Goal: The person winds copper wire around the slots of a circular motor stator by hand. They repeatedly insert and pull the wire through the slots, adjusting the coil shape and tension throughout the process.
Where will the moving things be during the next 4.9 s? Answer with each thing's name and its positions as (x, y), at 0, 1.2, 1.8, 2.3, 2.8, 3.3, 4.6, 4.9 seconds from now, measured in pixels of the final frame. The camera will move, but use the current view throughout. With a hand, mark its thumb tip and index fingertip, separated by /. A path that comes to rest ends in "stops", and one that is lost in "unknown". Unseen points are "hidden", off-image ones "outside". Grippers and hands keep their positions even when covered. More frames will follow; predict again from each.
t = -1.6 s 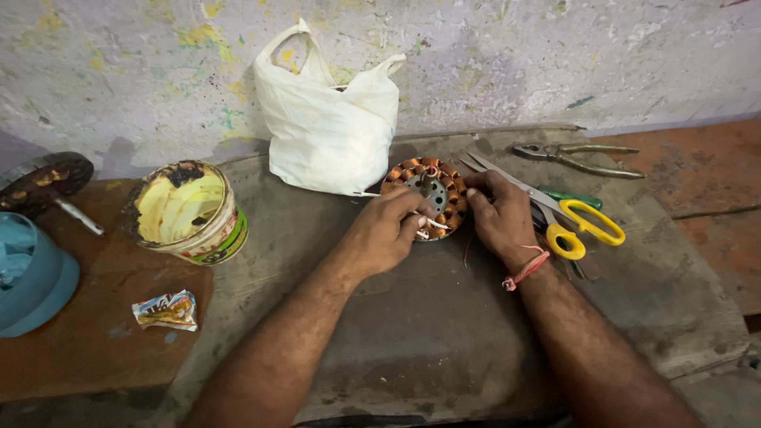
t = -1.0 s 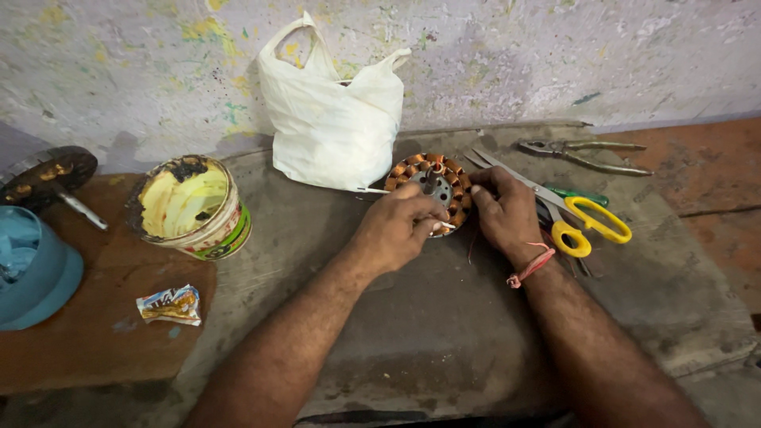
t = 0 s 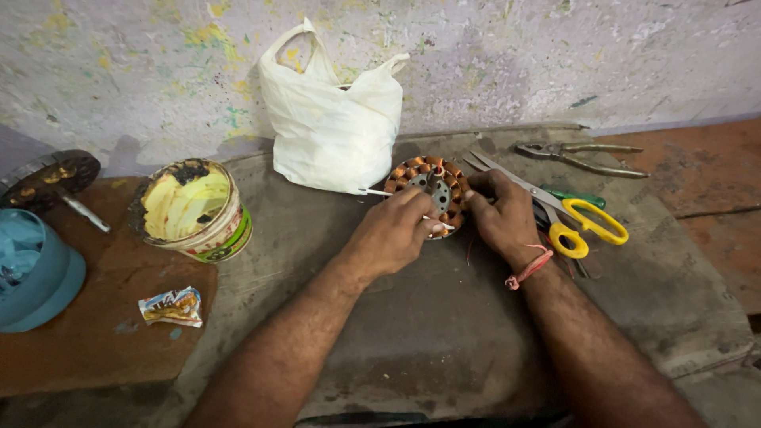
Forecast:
white-sleeved copper wire leads: (433, 220) (391, 197) (394, 197) (395, 197) (389, 195) (406, 208) (413, 213) (416, 220)
left hand: (436, 220)/(429, 211) (442, 229)/(452, 224) (444, 233)/(454, 230) (445, 237)/(452, 229) (438, 253)/(454, 217) (388, 187)/(382, 168) (405, 204)/(410, 193) (411, 211)/(417, 202)
right hand: (471, 193)/(472, 180) (471, 196)/(471, 182) (470, 196)/(470, 183) (471, 197)/(472, 183) (473, 195)/(472, 180) (472, 190)/(473, 179) (442, 233)/(451, 218) (437, 235)/(446, 225)

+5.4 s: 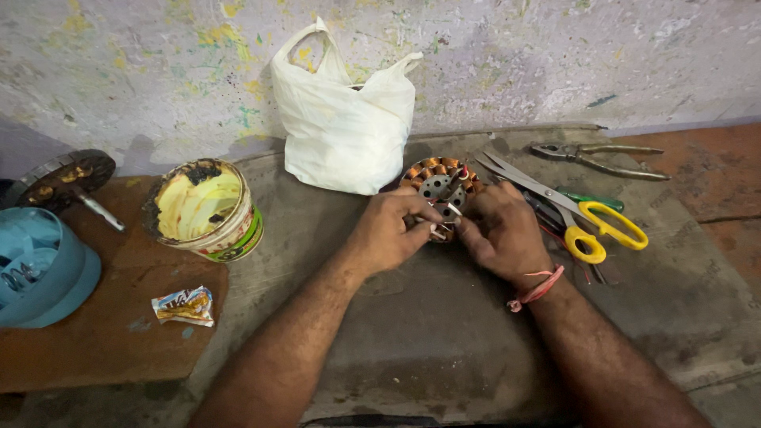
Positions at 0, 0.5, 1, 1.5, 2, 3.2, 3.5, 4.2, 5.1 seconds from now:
left hand: (428, 227)/(436, 219) (435, 220)/(439, 192) (437, 221)/(440, 210) (435, 219)/(439, 210) (434, 225)/(434, 209) (436, 218)/(431, 198) (450, 223)/(447, 205) (426, 196)/(422, 191) (434, 206)/(434, 200)
right hand: (462, 223)/(470, 216) (466, 233)/(464, 220) (458, 227)/(458, 209) (454, 226)/(455, 213) (466, 214)/(470, 206) (476, 203)/(480, 194) (467, 214)/(469, 205) (485, 221)/(482, 197) (454, 235)/(461, 214)

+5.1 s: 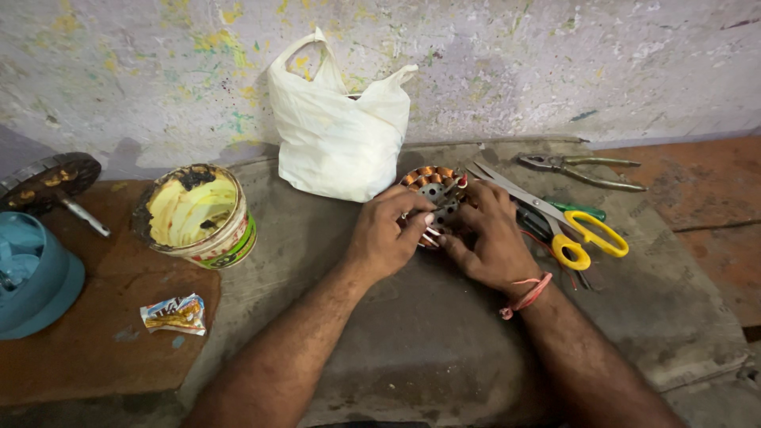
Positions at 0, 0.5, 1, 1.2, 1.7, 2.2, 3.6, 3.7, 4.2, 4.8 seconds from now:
left hand: (427, 214)/(427, 208) (433, 225)/(435, 215) (440, 225)/(435, 217) (442, 223)/(434, 215) (440, 221)/(437, 213) (435, 220)/(432, 210) (440, 227)/(435, 222) (440, 230)/(434, 225) stops
right hand: (446, 242)/(453, 222) (452, 238)/(451, 226) (450, 243)/(451, 226) (463, 235)/(468, 198) (496, 210)/(498, 192) (465, 232)/(462, 211) (465, 223)/(464, 213) (465, 223)/(464, 212) (478, 208)/(475, 211) (483, 234)/(455, 218)

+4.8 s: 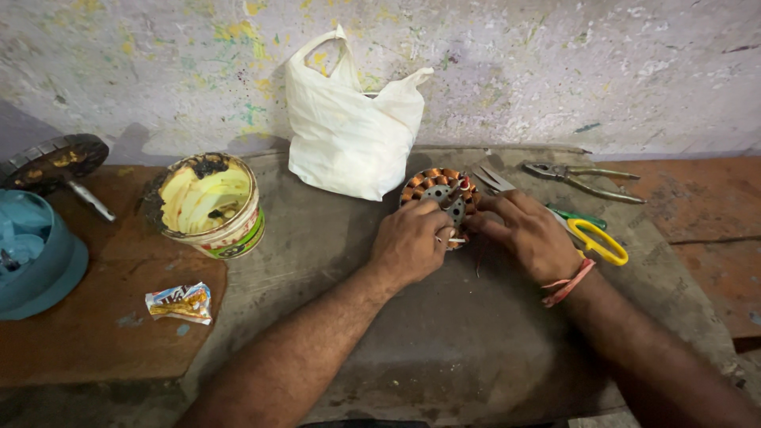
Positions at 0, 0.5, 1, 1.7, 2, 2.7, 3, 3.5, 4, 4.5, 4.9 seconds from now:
right hand: (495, 234)/(468, 218) (494, 240)/(467, 217) (472, 221)/(472, 218) (497, 243)/(468, 216) (487, 239)/(469, 216) (496, 248)/(476, 222) (491, 246)/(468, 218) (486, 218)/(498, 223) (491, 248)/(473, 225) (485, 216)/(486, 220) (494, 248)/(467, 218)

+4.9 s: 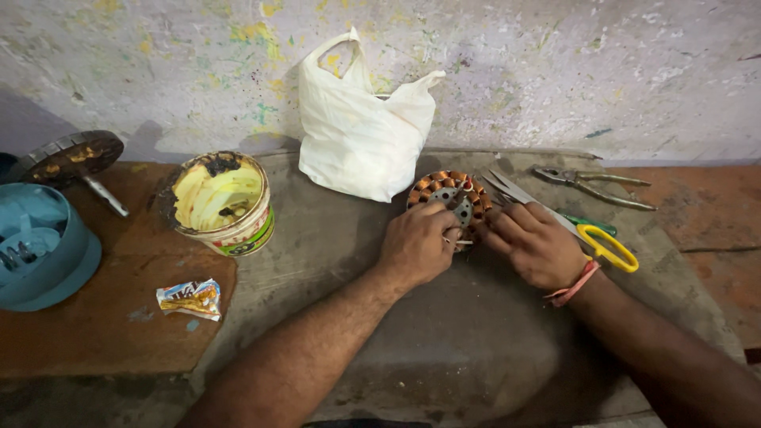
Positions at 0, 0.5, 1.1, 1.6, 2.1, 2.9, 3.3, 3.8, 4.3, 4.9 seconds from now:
right hand: (504, 252)/(478, 221) (501, 224)/(515, 232) (482, 234)/(492, 228) (510, 250)/(490, 221) (506, 248)/(482, 221) (504, 255)/(480, 225) (490, 218)/(485, 235) (506, 252)/(481, 225) (497, 222)/(499, 227) (505, 252)/(481, 226)

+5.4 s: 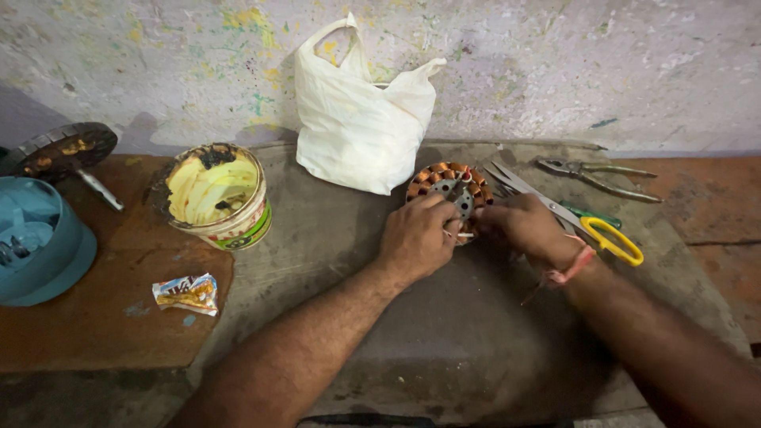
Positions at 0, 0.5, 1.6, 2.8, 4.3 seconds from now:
right hand: (478, 210)/(481, 226) (508, 255)/(488, 222) (499, 216)/(506, 227) (509, 242)/(496, 218) (508, 245)/(484, 219)

